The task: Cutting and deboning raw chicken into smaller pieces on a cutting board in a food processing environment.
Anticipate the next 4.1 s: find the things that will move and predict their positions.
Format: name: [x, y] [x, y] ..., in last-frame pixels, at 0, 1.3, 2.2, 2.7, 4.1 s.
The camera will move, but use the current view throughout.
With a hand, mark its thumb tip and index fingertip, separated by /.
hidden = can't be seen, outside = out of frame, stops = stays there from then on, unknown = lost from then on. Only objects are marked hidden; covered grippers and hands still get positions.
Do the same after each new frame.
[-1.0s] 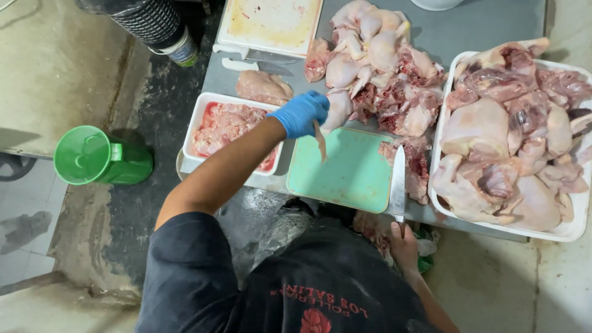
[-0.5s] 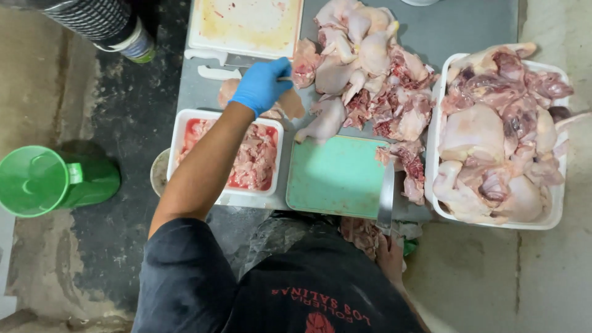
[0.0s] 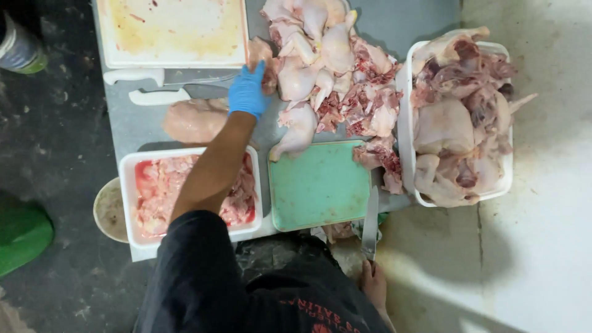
large steel knife: [370, 227] [377, 202] [348, 206] [343, 207] [350, 199]
skinless chicken breast piece: [263, 63] [340, 188] [314, 196] [314, 195] [323, 179]
left hand: [265, 90]/[263, 60] [333, 202]/[332, 183] [314, 181]/[307, 179] [309, 183]/[305, 187] [196, 185]/[196, 176]
right hand: [367, 262]/[365, 269] [385, 231]/[387, 243] [368, 238]/[375, 238] [361, 243]/[367, 230] [357, 235]/[364, 233]

